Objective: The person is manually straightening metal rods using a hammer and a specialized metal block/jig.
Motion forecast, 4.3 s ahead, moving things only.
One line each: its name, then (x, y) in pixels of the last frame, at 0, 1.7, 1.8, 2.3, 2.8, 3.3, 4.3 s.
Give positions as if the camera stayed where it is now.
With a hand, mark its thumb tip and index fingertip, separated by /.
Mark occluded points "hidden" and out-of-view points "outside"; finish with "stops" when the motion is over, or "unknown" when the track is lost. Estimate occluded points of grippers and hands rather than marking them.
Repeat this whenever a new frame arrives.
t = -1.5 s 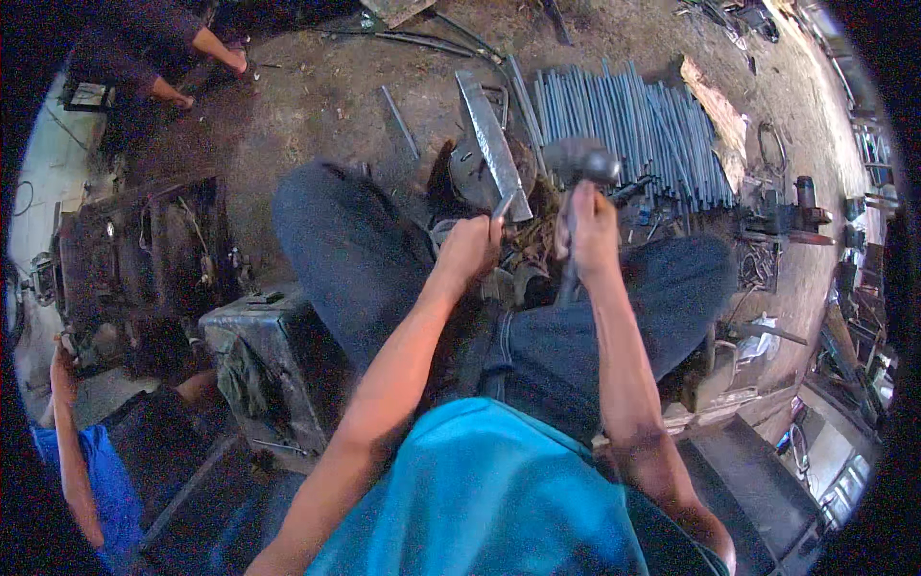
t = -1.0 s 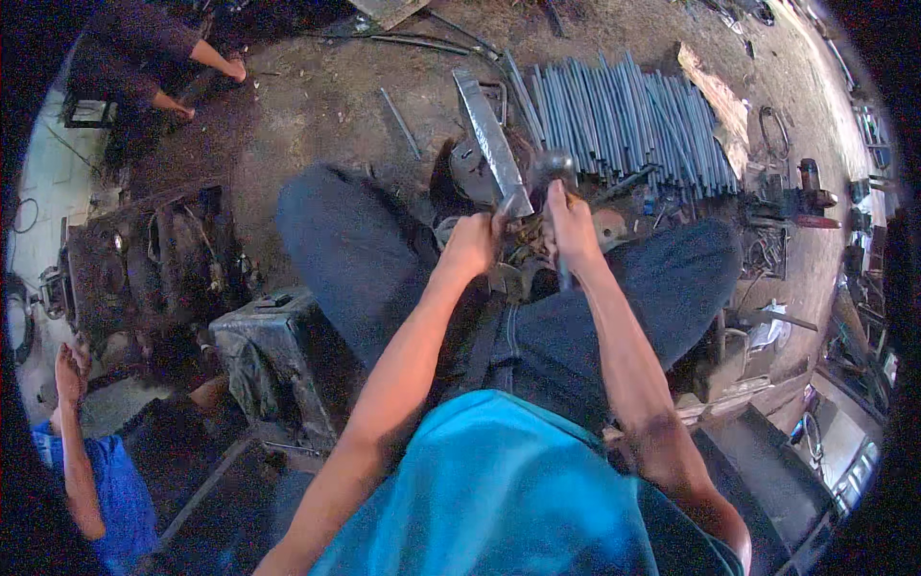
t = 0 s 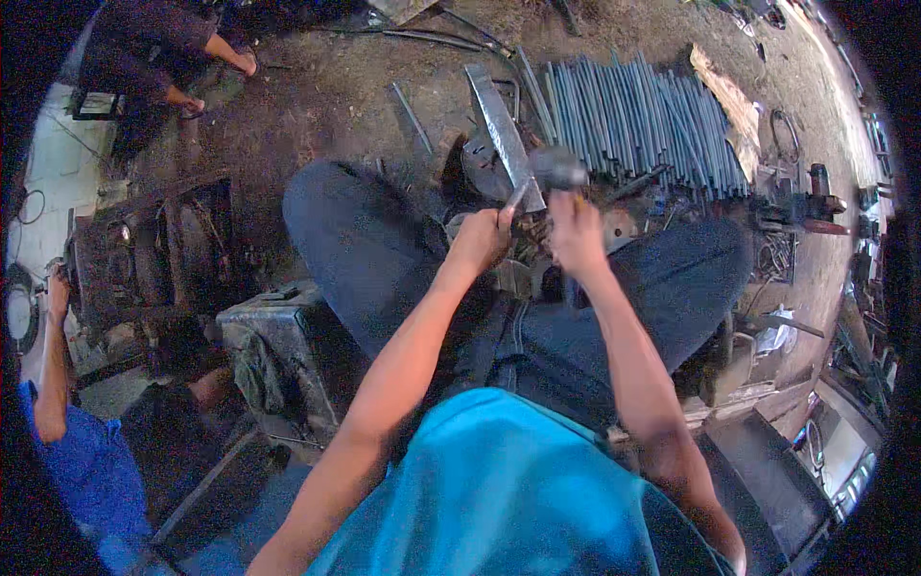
ball-peen hammer with steel handle: (561, 177) (588, 151) (566, 166) (636, 129) (629, 102) (590, 114) (542, 184)
right hand: (562, 185)/(554, 209) (580, 166)/(570, 193) (569, 171)/(562, 196) (607, 146)/(592, 176) (635, 114)/(607, 160) (591, 130)/(580, 169) (550, 184)/(547, 211)

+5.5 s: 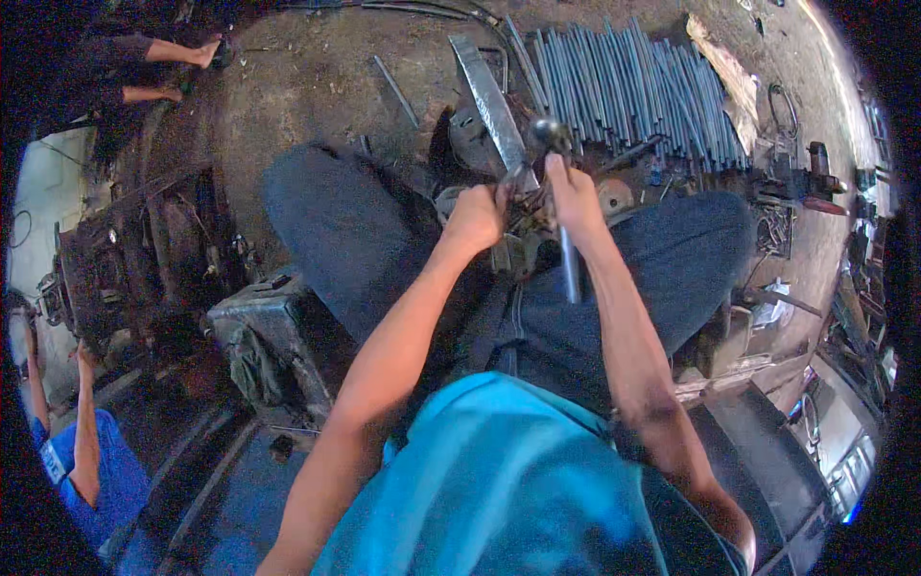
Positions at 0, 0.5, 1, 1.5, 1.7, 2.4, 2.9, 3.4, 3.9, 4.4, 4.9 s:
ball-peen hammer with steel handle: (550, 148) (549, 143) (650, 100) (671, 57) (559, 127) (544, 136) (526, 153) (523, 147) (526, 149) (537, 149) (539, 147)
short steel rod: (504, 189) (506, 174) (496, 177) (481, 191) (493, 176) (496, 173) (510, 235) (503, 373) (510, 337) (507, 172) (484, 175)
left hand: (505, 181)/(496, 201) (506, 176)/(498, 203) (501, 175)/(493, 204) (493, 174)/(495, 205) (500, 173)/(500, 204) (501, 176)/(498, 206) (503, 245)/(498, 277) (519, 409)/(486, 372) (528, 361)/(504, 347) (523, 187)/(507, 197) (482, 186)/(469, 194)
right hand: (558, 154)/(553, 186) (564, 145)/(554, 183) (646, 114)/(596, 146) (683, 78)/(627, 112) (573, 140)/(559, 173) (546, 146)/(543, 182) (529, 157)/(520, 191) (519, 160)/(519, 191) (520, 167)/(526, 176) (528, 171)/(541, 177) (530, 174)/(543, 171)

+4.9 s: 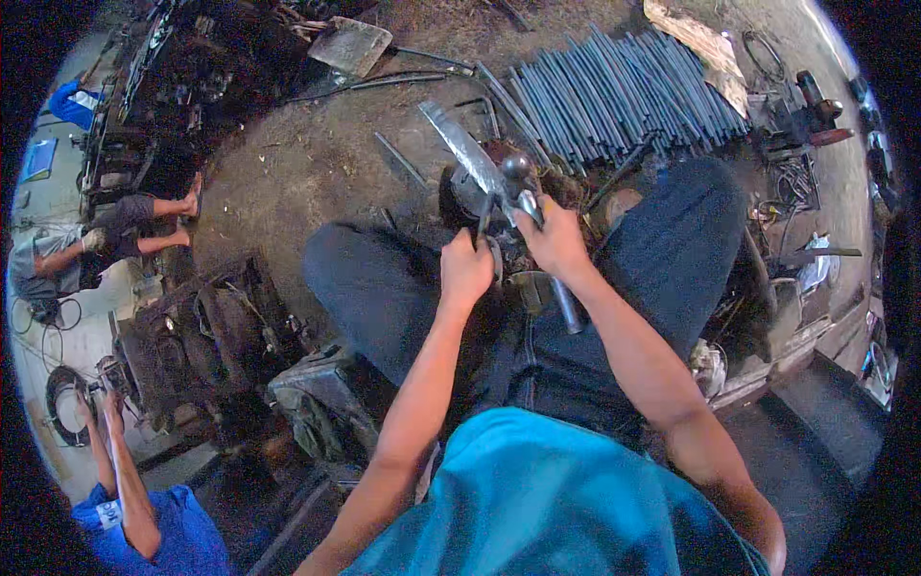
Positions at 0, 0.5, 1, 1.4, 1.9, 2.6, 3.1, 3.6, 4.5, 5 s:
ball-peen hammer with steel handle: (522, 187) (525, 187) (523, 186) (524, 184) (520, 186) (526, 184) (532, 181) (562, 180) (533, 130) (515, 113)
short steel rod: (482, 226) (493, 221) (494, 222) (493, 221) (493, 222) (492, 222) (492, 221) (494, 219) (497, 217) (503, 218)
left hand: (482, 237)/(473, 246) (492, 252)/(482, 241) (497, 245)/(484, 239) (500, 240)/(482, 233) (498, 239)/(484, 237) (496, 237)/(483, 235) (496, 235)/(484, 233) (498, 231)/(484, 229) (502, 240)/(483, 236) (500, 248)/(494, 245)
right hand: (519, 214)/(533, 208) (519, 215)/(541, 184) (519, 220)/(539, 166) (523, 215)/(548, 179) (522, 225)/(535, 201) (530, 224)/(539, 195) (525, 220)/(543, 210) (556, 210)/(563, 210) (538, 163)/(537, 181) (518, 146)/(524, 162)

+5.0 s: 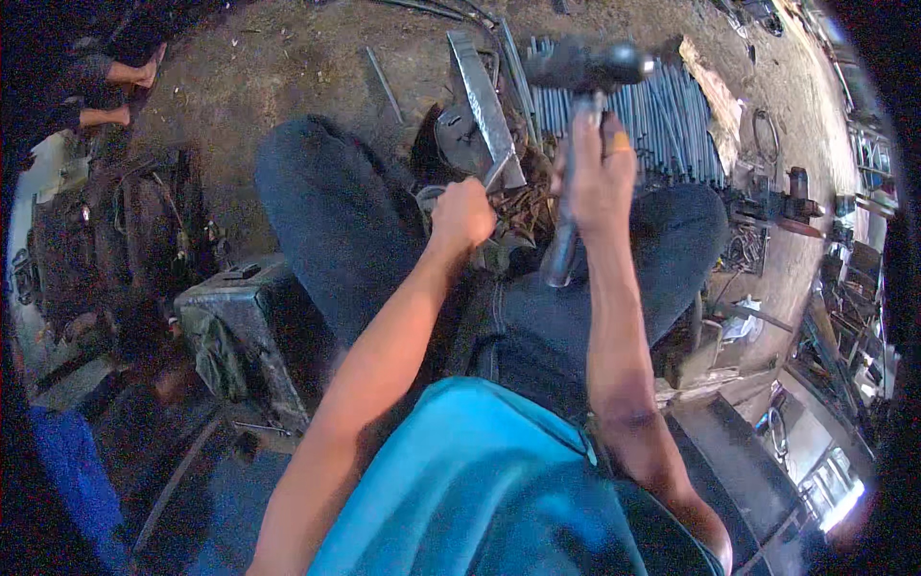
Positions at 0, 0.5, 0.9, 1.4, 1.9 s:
ball-peen hammer with steel handle: (589, 86) (538, 100) (574, 139) (652, 102) (647, 74)
right hand: (578, 117)/(571, 135) (534, 128)/(536, 143) (553, 156)/(561, 153) (618, 128)/(596, 143) (626, 106)/(608, 137)

